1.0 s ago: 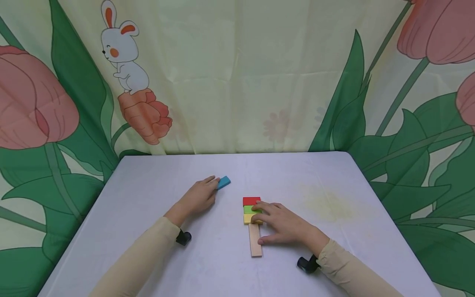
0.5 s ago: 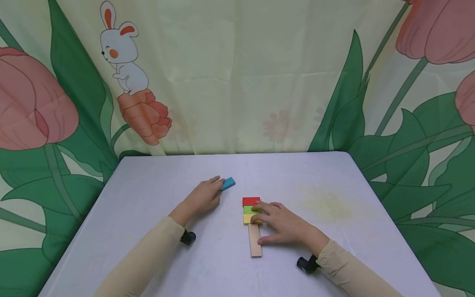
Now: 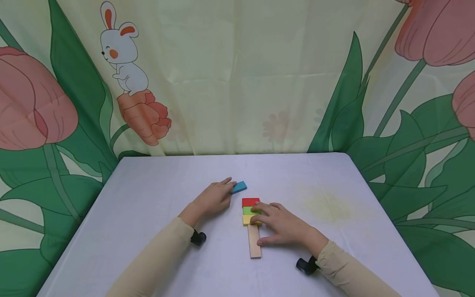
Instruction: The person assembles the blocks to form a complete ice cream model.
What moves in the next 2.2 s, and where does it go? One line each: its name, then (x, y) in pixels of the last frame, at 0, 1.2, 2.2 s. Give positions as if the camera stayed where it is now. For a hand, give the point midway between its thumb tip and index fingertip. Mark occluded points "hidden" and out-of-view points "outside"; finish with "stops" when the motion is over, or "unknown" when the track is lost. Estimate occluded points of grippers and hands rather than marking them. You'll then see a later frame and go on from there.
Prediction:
blue rectangular block: (239, 187) (240, 187) (249, 190)
left hand: (236, 190) (226, 185) (235, 185)
right hand: (255, 235) (267, 170) (275, 178)

